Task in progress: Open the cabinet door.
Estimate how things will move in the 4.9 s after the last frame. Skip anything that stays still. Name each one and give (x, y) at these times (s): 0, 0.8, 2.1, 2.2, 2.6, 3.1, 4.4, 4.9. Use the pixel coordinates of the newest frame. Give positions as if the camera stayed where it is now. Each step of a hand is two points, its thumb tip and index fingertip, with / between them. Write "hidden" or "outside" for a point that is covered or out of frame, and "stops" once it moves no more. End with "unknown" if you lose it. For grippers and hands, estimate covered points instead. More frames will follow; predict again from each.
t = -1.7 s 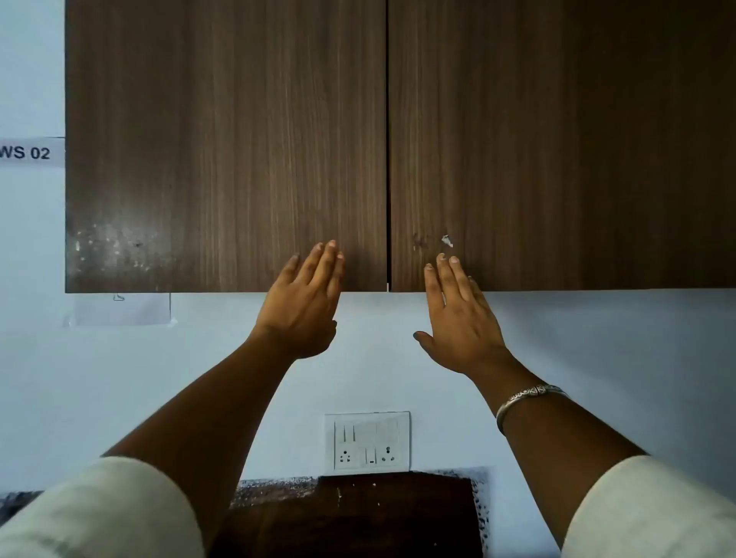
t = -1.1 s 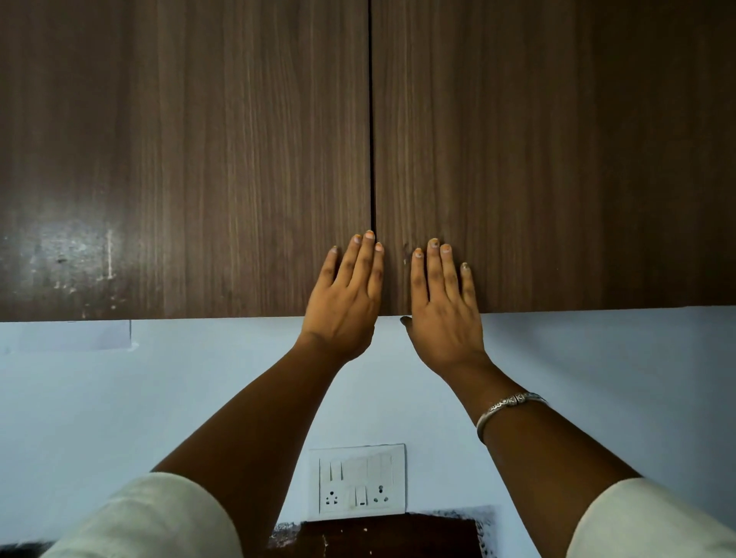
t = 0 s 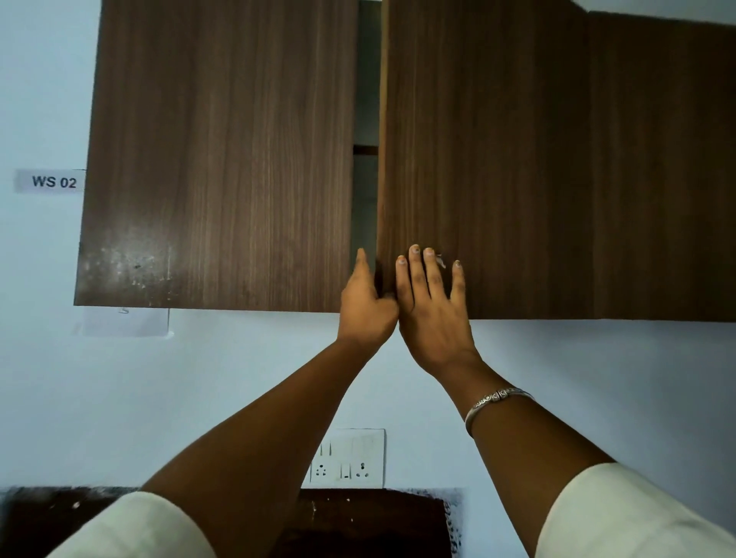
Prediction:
wooden cabinet door: (485, 159) outside outside outside (560, 213) (560, 213) (560, 213) hidden
wooden cabinet door: (221, 153) (221, 153) (221, 153) (221, 153) (221, 153) (221, 153) (215, 169) (102, 60)
left hand: (393, 294)/(366, 247) (713, 332)/(731, 281) outside outside (553, 383)/(556, 300) (387, 346)/(396, 289) (337, 315)/(345, 284) (179, 328)/(204, 271)
right hand: (399, 308)/(406, 254) (680, 350)/(712, 242) outside outside (535, 383)/(572, 301) (376, 339)/(402, 297) (331, 320)/(329, 309) (163, 329)/(168, 300)

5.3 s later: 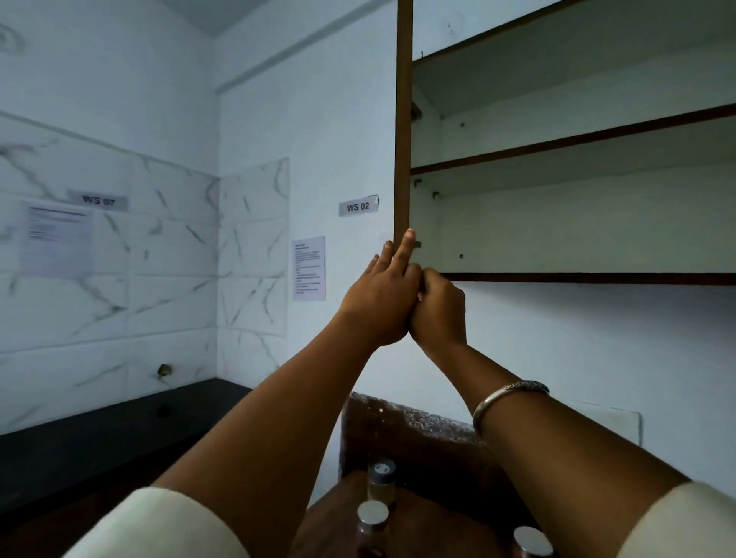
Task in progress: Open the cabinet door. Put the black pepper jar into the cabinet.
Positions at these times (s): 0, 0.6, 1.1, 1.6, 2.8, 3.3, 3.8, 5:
wooden cabinet door: (404, 132) (345, 158) (357, 169) (343, 227) stops
glass jar labelled black pepper: hidden hidden hidden (166, 553) outside outside (272, 535) (408, 494)
left hand: (411, 299)/(414, 269) (267, 293)/(279, 253) (256, 316)/(267, 269) (250, 393)/(265, 332) outside/(234, 556) outside/(250, 537) outside/(265, 507) (413, 502)/(401, 467)
right hand: (419, 286)/(412, 295) (268, 280)/(277, 268) (258, 295)/(267, 277) (248, 364)/(269, 330) outside/(283, 554) outside (270, 553)/(305, 524) (421, 496)/(436, 480)

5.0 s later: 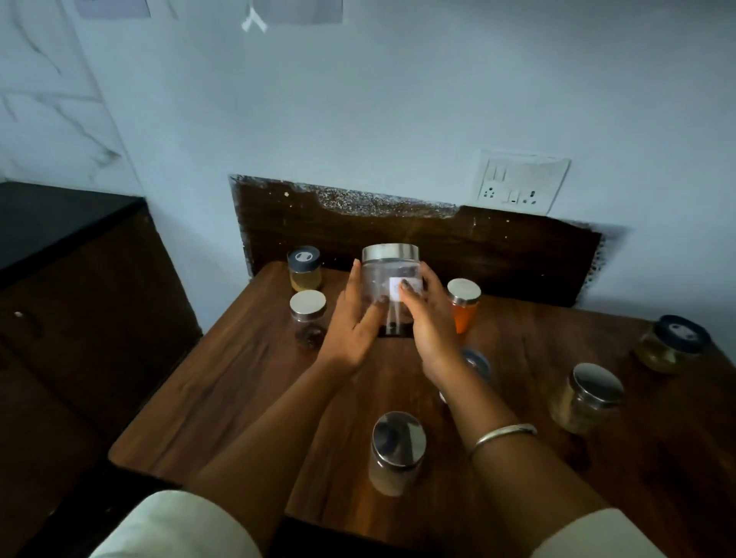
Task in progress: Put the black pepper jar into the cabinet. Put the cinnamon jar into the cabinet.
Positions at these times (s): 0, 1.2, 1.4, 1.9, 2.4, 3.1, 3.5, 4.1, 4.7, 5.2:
glass jar labelled black pepper: (391, 290) (389, 213) (389, 201) (394, 9) outside outside outside outside stops
left hand: (391, 295)/(361, 257) (400, 267)/(372, 185) (400, 256)/(372, 172) (404, 95)/outside outside outside outside (397, 22)/outside (425, 279)/(435, 225) (428, 433)/(434, 368)
right hand: (395, 285)/(406, 262) (391, 258)/(435, 198) (396, 252)/(442, 185) (405, 98)/outside outside outside outside (382, 27)/outside (412, 278)/(436, 229) (390, 441)/(437, 372)

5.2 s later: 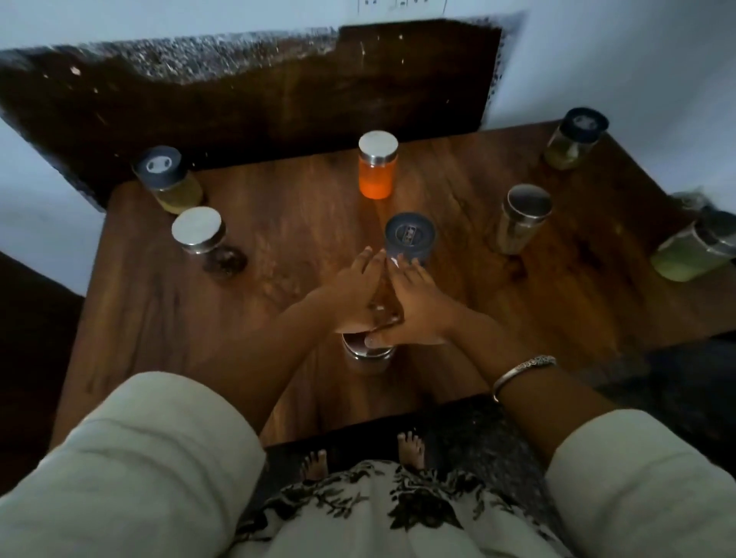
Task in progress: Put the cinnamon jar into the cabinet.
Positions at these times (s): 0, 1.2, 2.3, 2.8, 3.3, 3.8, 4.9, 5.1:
glass jar labelled cinnamon: (368, 352) (326, 253) (256, 141) (262, 123) (265, 83) outside hidden hidden
left hand: (396, 317)/(380, 249) (325, 218)/(267, 158) (304, 191)/(207, 107) (287, 182)/(220, 94) (309, 179)/(221, 70) outside unknown
right hand: (364, 343)/(385, 253) (327, 275)/(351, 193) (296, 161)/(307, 111) (307, 158)/(304, 104) (316, 172)/(321, 59) outside unknown

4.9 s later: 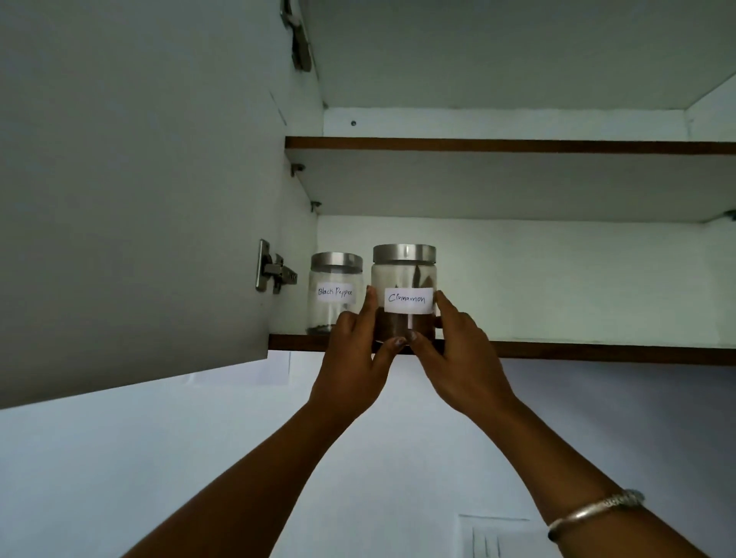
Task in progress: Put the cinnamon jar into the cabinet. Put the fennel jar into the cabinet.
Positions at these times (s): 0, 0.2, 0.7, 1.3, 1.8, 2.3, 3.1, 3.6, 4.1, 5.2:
glass jar labelled cinnamon: (404, 293) (400, 293) (391, 294) stops
left hand: (399, 334)/(370, 280) (397, 331)/(370, 282) (390, 333)/(379, 325) (401, 386)/(395, 320) outside/(636, 554) unknown
right hand: (406, 333)/(427, 289) (408, 321)/(428, 295) (403, 323)/(419, 326) (392, 369)/(412, 331) outside unknown

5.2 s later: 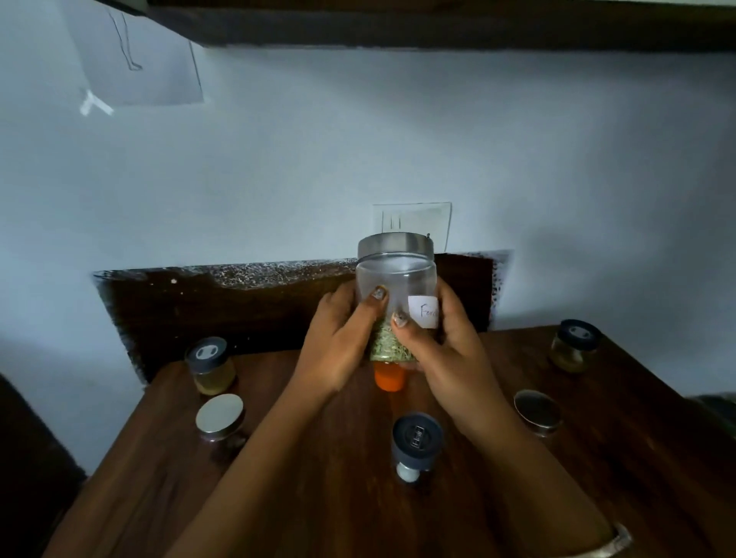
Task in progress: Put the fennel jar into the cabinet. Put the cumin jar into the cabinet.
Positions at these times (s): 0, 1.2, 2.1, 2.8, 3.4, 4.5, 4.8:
glass jar labelled fennel: (397, 297) (320, 259) outside outside outside outside hidden
left hand: (382, 291)/(386, 286) (345, 326)/(293, 201) outside outside outside (430, 227)/(427, 161) (492, 355)/(502, 293)
right hand: (385, 317)/(402, 273) (325, 347)/(375, 209) outside outside outside (408, 204)/(431, 163) (480, 320)/(490, 297)

